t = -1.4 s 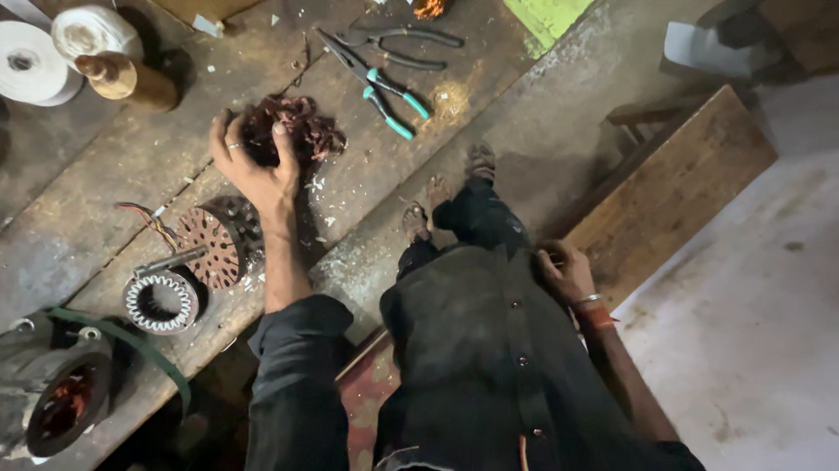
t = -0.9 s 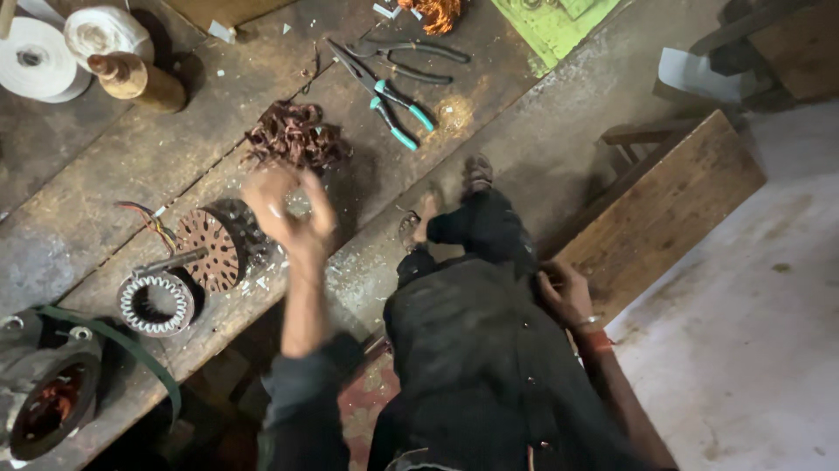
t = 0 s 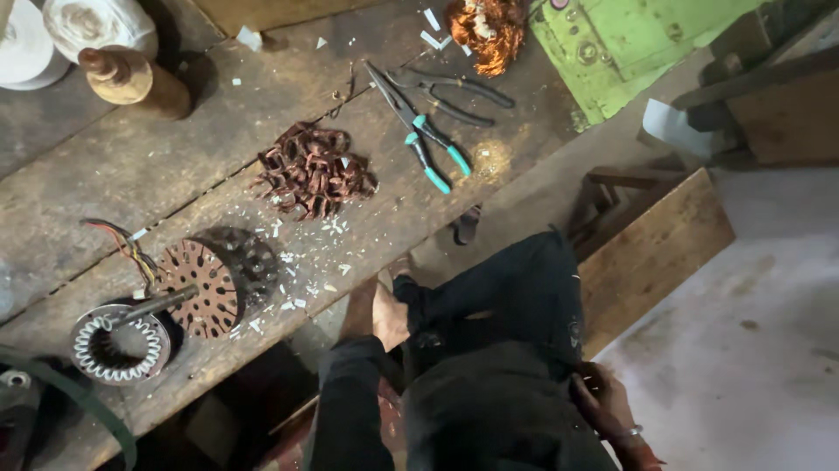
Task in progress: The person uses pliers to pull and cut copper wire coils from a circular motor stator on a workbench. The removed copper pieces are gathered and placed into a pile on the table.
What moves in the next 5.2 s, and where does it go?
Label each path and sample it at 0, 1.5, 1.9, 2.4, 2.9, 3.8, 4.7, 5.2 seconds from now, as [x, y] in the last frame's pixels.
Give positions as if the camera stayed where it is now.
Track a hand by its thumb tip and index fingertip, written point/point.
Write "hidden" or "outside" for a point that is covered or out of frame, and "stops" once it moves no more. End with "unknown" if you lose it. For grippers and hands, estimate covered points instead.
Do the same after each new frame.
dark reddish-brown cut copper coil pieces: [313, 170] [313, 170] [313, 170] [313, 170] [279, 182] [326, 159] [291, 276] [299, 269]
left hand: [373, 245]/[366, 244] [272, 270]/[301, 283] [304, 317]/[319, 314] [252, 328]/[203, 337] [206, 262]/[197, 255] [246, 261]/[258, 245] [167, 368]/[183, 336] [182, 364]/[189, 330]
right hand: [571, 377]/[573, 368] [556, 293]/[556, 283] [550, 258]/[546, 247] [399, 325]/[365, 280] [265, 275]/[188, 255] [252, 318]/[240, 298] [222, 268]/[209, 233] [249, 258]/[229, 235]

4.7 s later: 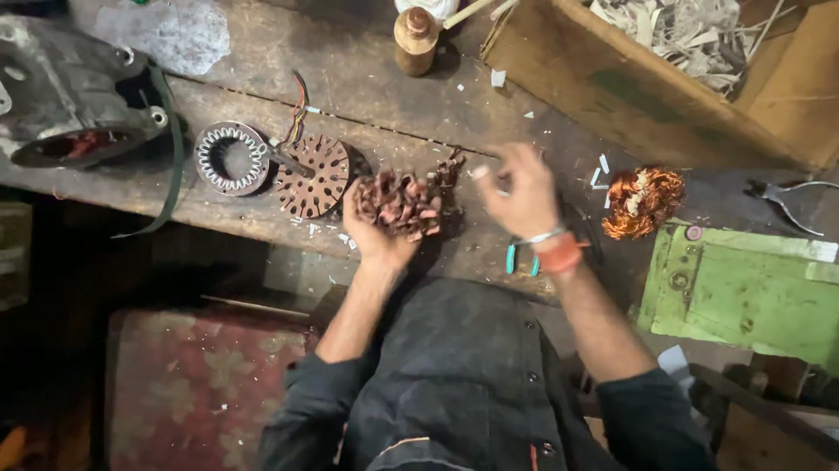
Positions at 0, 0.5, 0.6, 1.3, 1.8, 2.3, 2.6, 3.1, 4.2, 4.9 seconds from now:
dark reddish-brown cut copper coil pieces: [399, 204] [407, 206] [421, 205] [428, 211] [380, 191] [382, 204] [394, 218] [459, 273] [586, 404] [560, 399]
bright orange copper wire bundle: [642, 201] [642, 201] [642, 201] [678, 214] [693, 220] [694, 311] [661, 360] outside outside outside
left hand: [356, 178]/[392, 172] [358, 184]/[390, 172] [374, 181]/[409, 171] [438, 171]/[475, 164] [389, 156]/[422, 141] [409, 162]/[446, 158] [451, 171]/[487, 180] [588, 301]/[612, 326] outside [591, 439]/[622, 443]
right hand: [475, 166]/[487, 141] [466, 175]/[470, 150] [483, 168]/[490, 141] [676, 217]/[734, 201] [682, 221]/[751, 207] [743, 346]/[732, 304] [694, 378]/[696, 355] outside outside outside

